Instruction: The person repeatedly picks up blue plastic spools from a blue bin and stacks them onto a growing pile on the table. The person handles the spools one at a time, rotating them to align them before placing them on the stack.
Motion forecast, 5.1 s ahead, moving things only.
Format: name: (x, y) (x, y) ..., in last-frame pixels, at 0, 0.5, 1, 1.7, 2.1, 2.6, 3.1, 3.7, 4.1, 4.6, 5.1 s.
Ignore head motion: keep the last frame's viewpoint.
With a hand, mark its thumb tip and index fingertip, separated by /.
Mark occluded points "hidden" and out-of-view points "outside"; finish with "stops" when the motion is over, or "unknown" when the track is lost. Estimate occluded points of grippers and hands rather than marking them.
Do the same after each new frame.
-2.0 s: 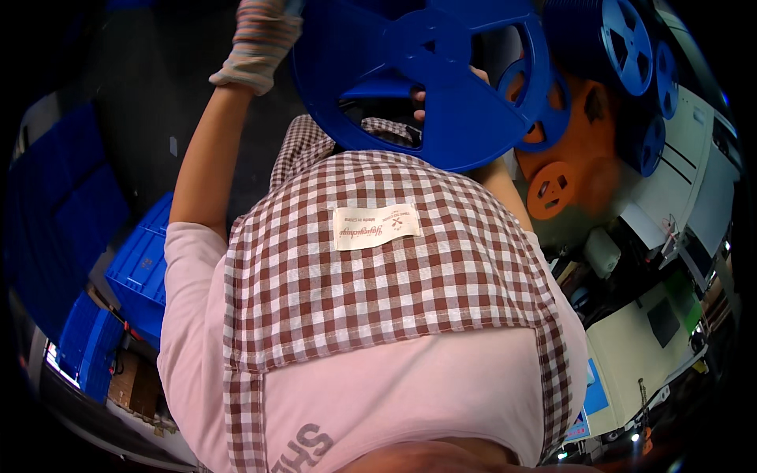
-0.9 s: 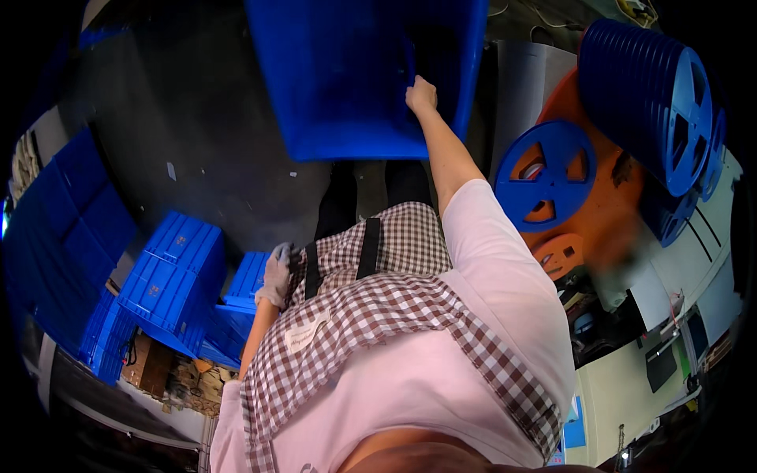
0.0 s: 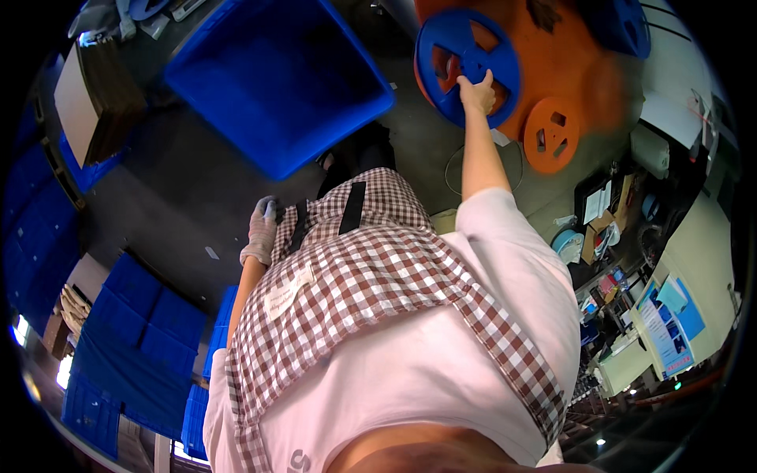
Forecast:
blue plastic spool: (468, 65) (216, 175) (291, 112) (275, 95) (255, 130) (287, 100) (254, 140) (267, 136) (263, 130) (269, 142) (268, 144)
left hand: (272, 201)/(276, 196) (337, 114)/(343, 70) (355, 8)/outside (174, 77)/(159, 67) (329, 29)/outside (183, 55)/(173, 40) (326, 41)/(276, 17) (294, 83)/(282, 48) (284, 89)/(276, 70) (302, 82)/(289, 69) (298, 90)/(289, 73)
right hand: (458, 78)/(487, 71) (461, 40)/(389, 40) (410, 46)/(335, 53) (391, 51)/(311, 60) (389, 62)/(319, 68) (406, 57)/(334, 63) (394, 58)/(333, 70) (391, 21)/(344, 61) outside (364, 53)/(368, 27) (332, 75)/(327, 8)

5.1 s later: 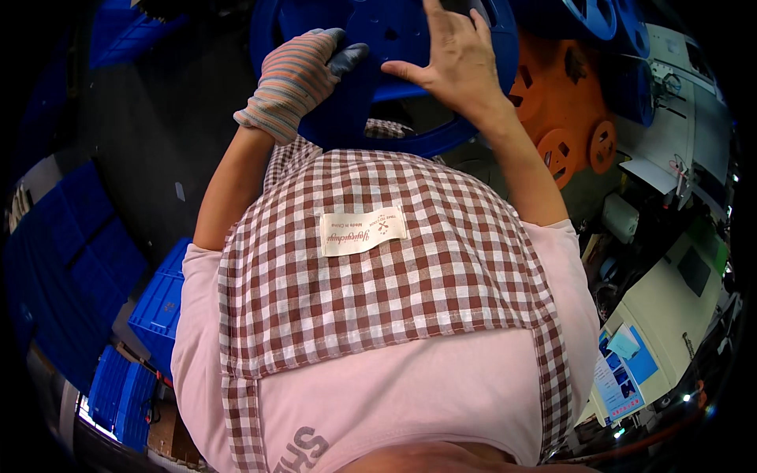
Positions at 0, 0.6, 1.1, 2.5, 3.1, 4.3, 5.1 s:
blue plastic spool: (389, 37) (378, 43) (357, 54) (306, 71) (343, 76) hidden hidden
blue plastic spool: (589, 7) (589, 7) (589, 7) (589, 7) (589, 7) outside (381, 331)
left hand: (339, 59)/(339, 38) (336, 72)/(330, 54) (357, 100)/(320, 53) (318, 117)/(300, 114) (361, 81)/(349, 88) (274, 145)/(268, 136) unknown
right hand: (399, 49)/outside (509, 38)/(488, 24) (465, 41)/(451, 31) (523, 26)/(516, 11) (570, 139)/(569, 120) (608, 18)/(619, 4) (514, 169)/(391, 153)

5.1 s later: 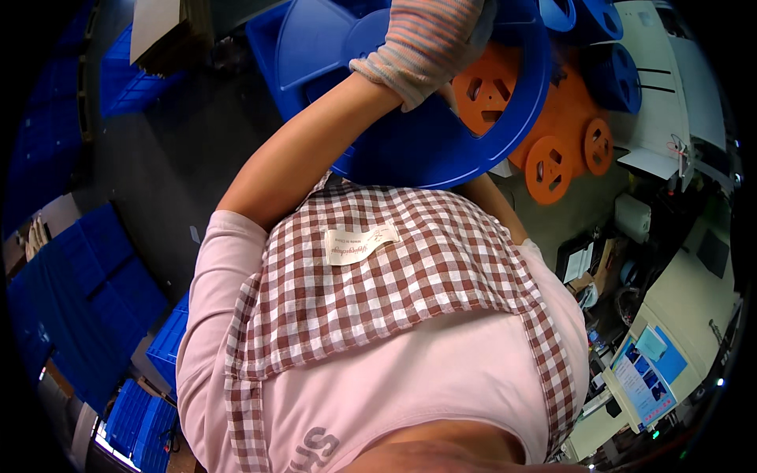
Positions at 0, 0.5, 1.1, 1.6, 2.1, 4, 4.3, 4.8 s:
blue plastic spool: (408, 41) (401, 34) (375, 49) (361, 65) (347, 88) hidden hidden hidden
blue plastic spool: (556, 6) (556, 6) (556, 6) (556, 6) (556, 6) (556, 6) outside outside
left hand: (494, 11)/outside (341, 105)/(356, 87) outside (272, 91)/(265, 95) (313, 96)/(302, 82) (316, 236)/(316, 228) (312, 224)/(315, 217) (320, 109)/(313, 76)
right hand: (468, 62)/(402, 62) (452, 50)/(384, 60) (435, 65)/(372, 72) (408, 61)/(361, 85) (393, 80)/(356, 112) (390, 96)/(382, 86) (504, 28)/(531, 14) (460, 36)/(420, 35)

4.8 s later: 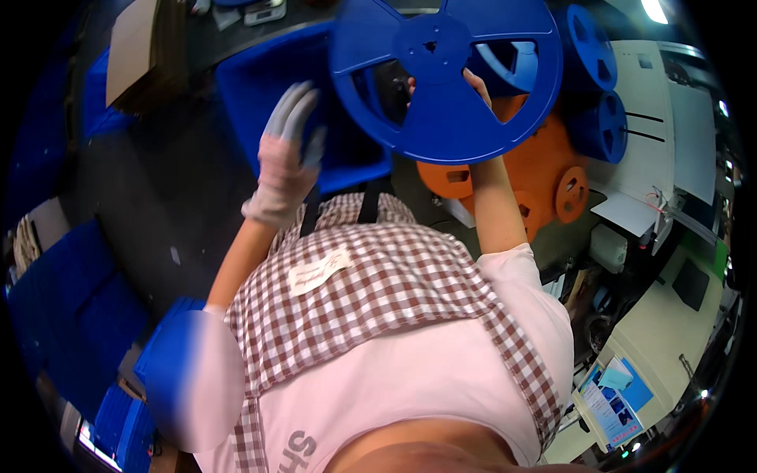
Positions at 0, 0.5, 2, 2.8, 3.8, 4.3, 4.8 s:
blue plastic spool: (432, 50) (370, 102) (308, 122) (333, 114) hidden hidden hidden
blue plastic spool: (511, 50) (511, 50) (511, 50) (511, 50) (505, 31) (414, 82) (346, 183)
left hand: (315, 127)/(313, 96) (396, 108)/(356, 31) (309, 78)/(314, 80) (299, 265)/(298, 252) (294, 218)/(295, 208) (296, 121)/(302, 98) (407, 140)/(412, 87)
right hand: (466, 71)/(426, 61) (429, 94)/(393, 88) (430, 116)/(405, 94) (339, 132)/(341, 121) (504, 48)/(531, 37) (458, 84)/(409, 84) (419, 133)/(397, 114)

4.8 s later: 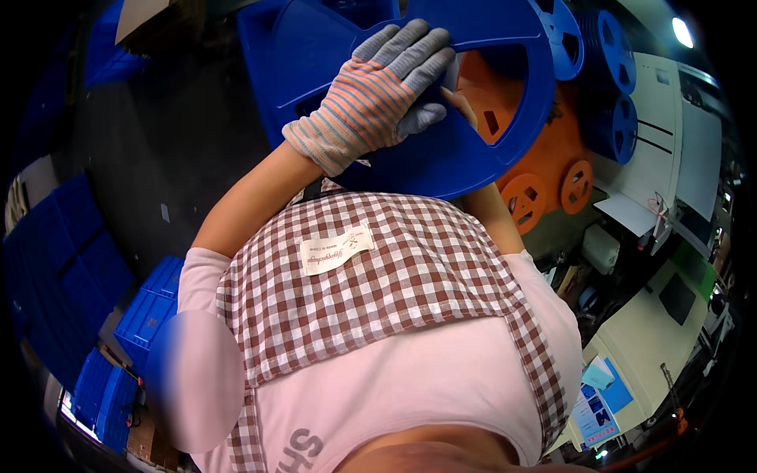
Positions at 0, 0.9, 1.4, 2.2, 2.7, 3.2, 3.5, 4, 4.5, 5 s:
blue plastic spool: (412, 53) (355, 83) (355, 88) (332, 101) (312, 106) (313, 86) (321, 111) hidden hidden hidden
blue plastic spool: (558, 32) (558, 32) (558, 32) (558, 32) (558, 32) (558, 32) (558, 32) (558, 32) (526, 30) (538, 34)
left hand: (437, 108)/(449, 51) (407, 60)/(362, 17) (300, 41)/(315, 23) (384, 99)/(329, 41) (306, 72)/(295, 52) (250, 166)/(249, 154) (292, 260)/(289, 250) (299, 212)/(297, 202) (297, 188)/(295, 177) (301, 133)/(302, 117)
right hand: (446, 108)/(425, 85) (415, 126)/(397, 111) (427, 102)/(382, 112) (411, 108)/(388, 99) (449, 60)/(407, 61) (353, 84)/(350, 85) (326, 120)/(328, 112) (386, 107)/(384, 95) (514, 50)/(545, 45) (537, 59)/(514, 40)

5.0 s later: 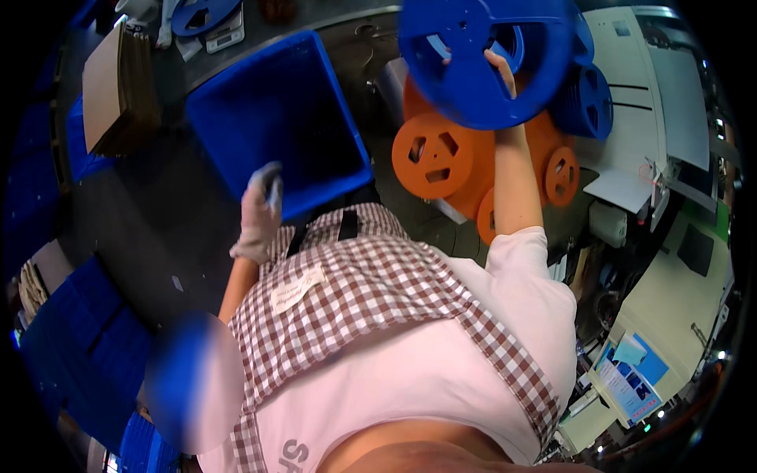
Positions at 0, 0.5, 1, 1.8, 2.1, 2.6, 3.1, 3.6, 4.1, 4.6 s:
blue plastic spool: (471, 28) (354, 105) (330, 104) (311, 112) (304, 111) (290, 147) (284, 149) (293, 131) (317, 142) hidden
left hand: (278, 181)/(276, 166) (356, 114)/(313, 44) (342, 56)/(314, 55) (359, 209)/(349, 142) (314, 187)/(295, 146) (299, 165)/(273, 119) (281, 159)/(271, 141) (251, 220)/(244, 199) (295, 278)/(293, 268) (299, 231)/(298, 221)
right hand: (483, 53)/(458, 40) (424, 105)/(362, 110) (387, 113)/(343, 122) (411, 109)/(370, 102) (391, 90)/(336, 108) (376, 115)/(327, 146) (423, 72)/(364, 90) (334, 121)/(341, 122) (323, 150)/(331, 134) (462, 49)/(489, 36)

